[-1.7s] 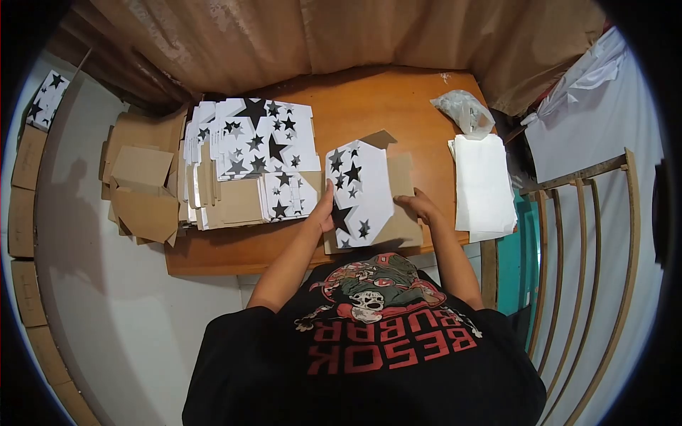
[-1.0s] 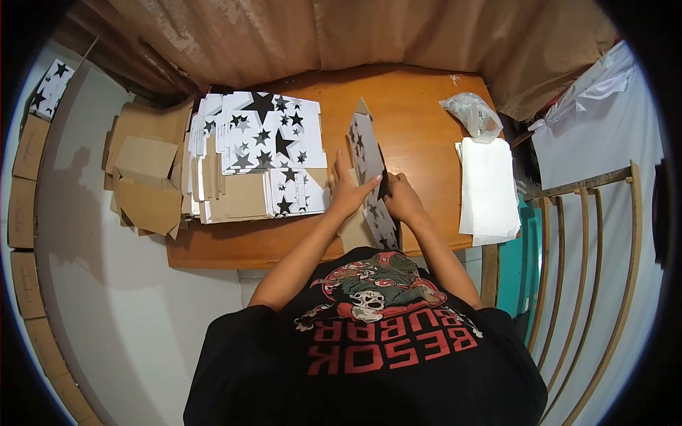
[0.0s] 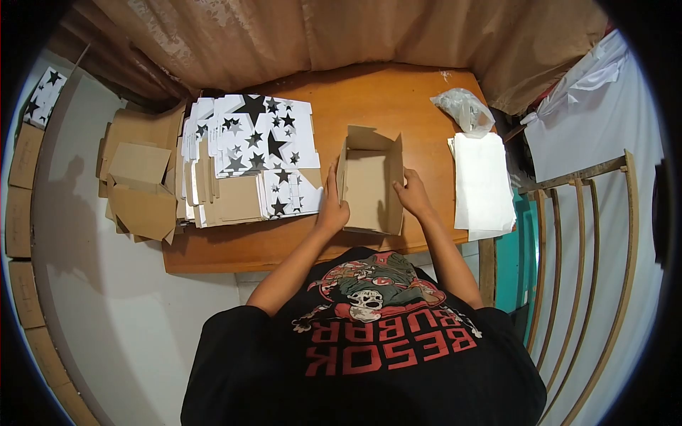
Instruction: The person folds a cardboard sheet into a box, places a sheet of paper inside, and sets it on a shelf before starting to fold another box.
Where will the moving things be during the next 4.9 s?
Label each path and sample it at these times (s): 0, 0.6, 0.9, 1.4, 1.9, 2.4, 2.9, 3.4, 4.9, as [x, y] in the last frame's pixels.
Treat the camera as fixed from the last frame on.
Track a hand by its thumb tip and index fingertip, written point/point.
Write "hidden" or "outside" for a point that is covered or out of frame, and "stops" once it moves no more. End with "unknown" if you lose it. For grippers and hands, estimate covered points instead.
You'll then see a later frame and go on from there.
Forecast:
star-patterned cardboard box: [372, 185] [355, 187] [352, 190] [353, 186] [352, 184] [347, 176] [347, 181] [343, 182] [354, 191]
left hand: [340, 201]/[330, 164] [350, 224]/[342, 177] [344, 225]/[329, 176] [345, 160]/[331, 123] [322, 162]/[330, 117] [319, 162]/[325, 126] [339, 204]/[341, 193] [351, 226]/[347, 223] [344, 159]/[348, 145]
right hand: [397, 184]/[400, 163] [372, 192]/[382, 166] [356, 200]/[373, 168] [353, 199]/[370, 167] [359, 198]/[376, 161] [359, 192]/[381, 158] [356, 200]/[375, 160] [354, 204]/[378, 165] [356, 184]/[375, 151]

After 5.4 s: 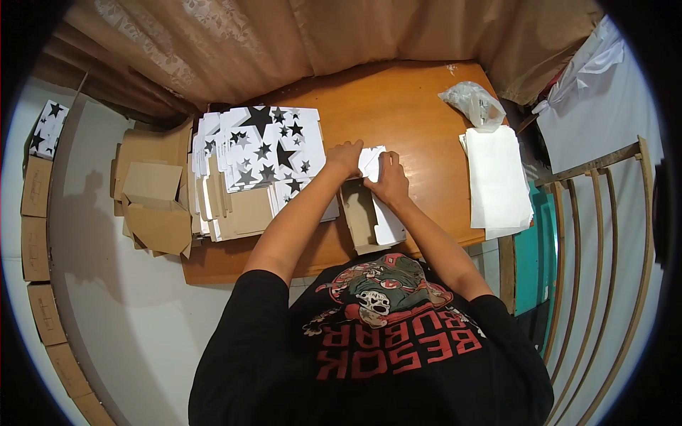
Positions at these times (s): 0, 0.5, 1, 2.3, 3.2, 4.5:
star-patterned cardboard box: [370, 200] [371, 202] [367, 203] [351, 200] [351, 201] [358, 195]
left hand: [359, 176]/[356, 150] [355, 178]/[354, 153] [364, 172]/[367, 159] [356, 232]/[362, 215] [363, 228]/[352, 221] [371, 219]/[364, 186]
right hand: [367, 183]/[382, 157] [366, 185]/[380, 160] [369, 211]/[377, 174] [379, 222]/[368, 211] [377, 218]/[367, 209] [373, 202]/[375, 178]

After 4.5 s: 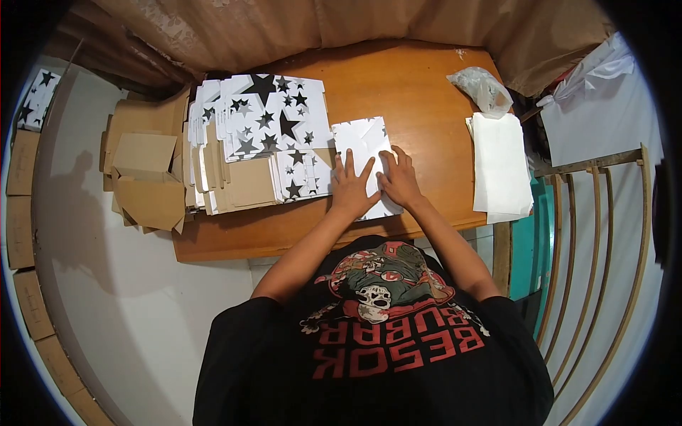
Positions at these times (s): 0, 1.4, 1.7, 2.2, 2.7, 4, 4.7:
star-patterned cardboard box: [365, 168] [367, 170] [368, 170] [370, 169] [370, 167] [378, 166] [381, 168]
left hand: [378, 194]/[372, 159] [370, 197]/[371, 162] [369, 195]/[370, 161] [367, 195]/[368, 165] [367, 163]/[363, 136] [370, 172]/[373, 142] [372, 164]/[351, 132]
right hand: [380, 177]/[384, 153] [375, 173]/[386, 149] [373, 172]/[385, 148] [370, 169]/[388, 148] [374, 162]/[395, 135] [375, 147]/[385, 128] [395, 147]/[404, 130]

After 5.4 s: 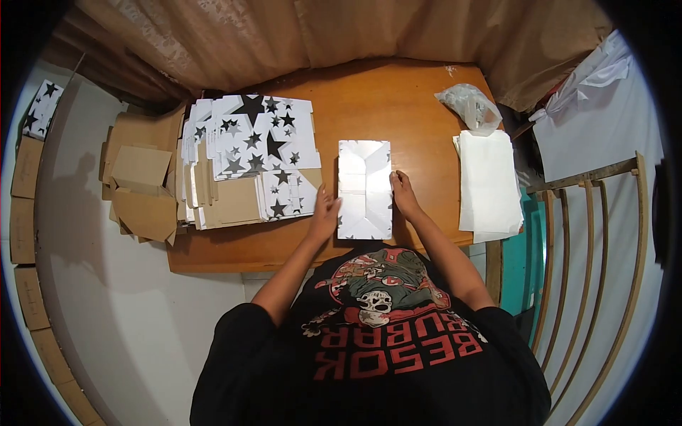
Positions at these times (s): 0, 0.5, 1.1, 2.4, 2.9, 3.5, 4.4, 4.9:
star-patterned cardboard box: [365, 190] [363, 191] [395, 172] [377, 169] [373, 161] [380, 154] stops
white paper sheet: [489, 183] [489, 183] [489, 183] [489, 183] [489, 183] [489, 183] [496, 178] [475, 171]
left hand: [341, 201]/[324, 187] [333, 230]/[359, 245] [363, 208]/[346, 192] [337, 200]/[327, 187] [339, 199]/[330, 184] [340, 197]/[331, 178] [432, 210]/[440, 207] [471, 178]/[469, 182]
right hand: [390, 173]/[394, 170] [371, 143]/[373, 141] [447, 156]/[435, 162] [423, 178]/[419, 173] [429, 172]/[424, 177] [449, 188]/[454, 183] [489, 192]/[493, 188] [471, 195]/[478, 187]

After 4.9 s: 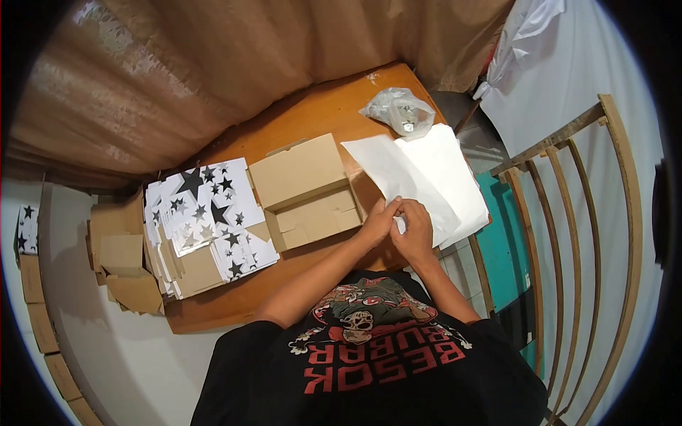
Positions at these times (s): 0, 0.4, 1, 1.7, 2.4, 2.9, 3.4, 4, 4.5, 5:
star-patterned cardboard box: [307, 201] [307, 201] [307, 201] [307, 201] [294, 198] [296, 199] [284, 200] [287, 202] [295, 199] [298, 204]
white paper sheet: [403, 187] [346, 191] [302, 203] [308, 202] [313, 210] [308, 199] [304, 206] [303, 202] stops
left hand: [397, 198]/[400, 201] [325, 198]/[333, 199] [283, 217]/[264, 202] [293, 224]/[291, 204] [294, 227]/[291, 205] [315, 220]/[311, 229] [284, 206]/[282, 196] [276, 205]/[273, 190] [274, 202]/[269, 188] [267, 215]/[271, 194]
right hand: [395, 220]/[400, 210] [376, 202]/[384, 181] [333, 209]/[329, 185] [334, 209]/[335, 195] [327, 212]/[326, 197] [312, 196]/[300, 179] [325, 186]/[324, 183] [341, 182]/[335, 172] [310, 239]/[320, 223] [346, 235]/[333, 233]

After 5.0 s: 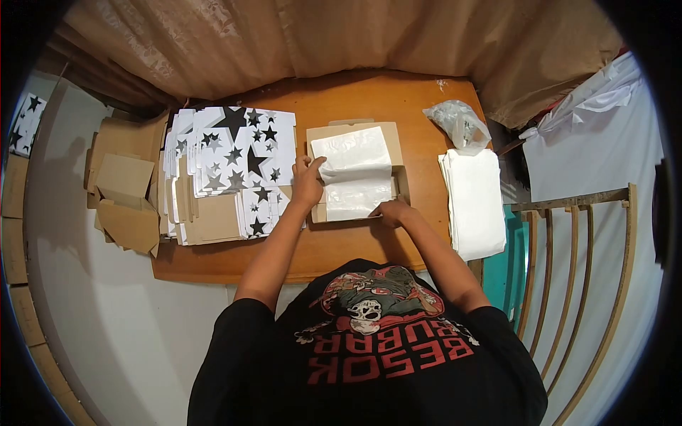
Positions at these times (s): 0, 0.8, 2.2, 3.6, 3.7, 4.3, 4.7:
left hand: [313, 180]/[325, 160] [313, 190]/[324, 165] [329, 175]/[320, 172] [321, 170]/[321, 160] [320, 172]/[321, 160] [334, 217]/[339, 210] [340, 226]/[345, 225]
right hand: [386, 223]/[370, 218] [375, 193]/[374, 182] [388, 156]/[395, 151] [385, 180]/[381, 166] [388, 180]/[385, 168] [436, 202]/[433, 198] [460, 177]/[458, 175]

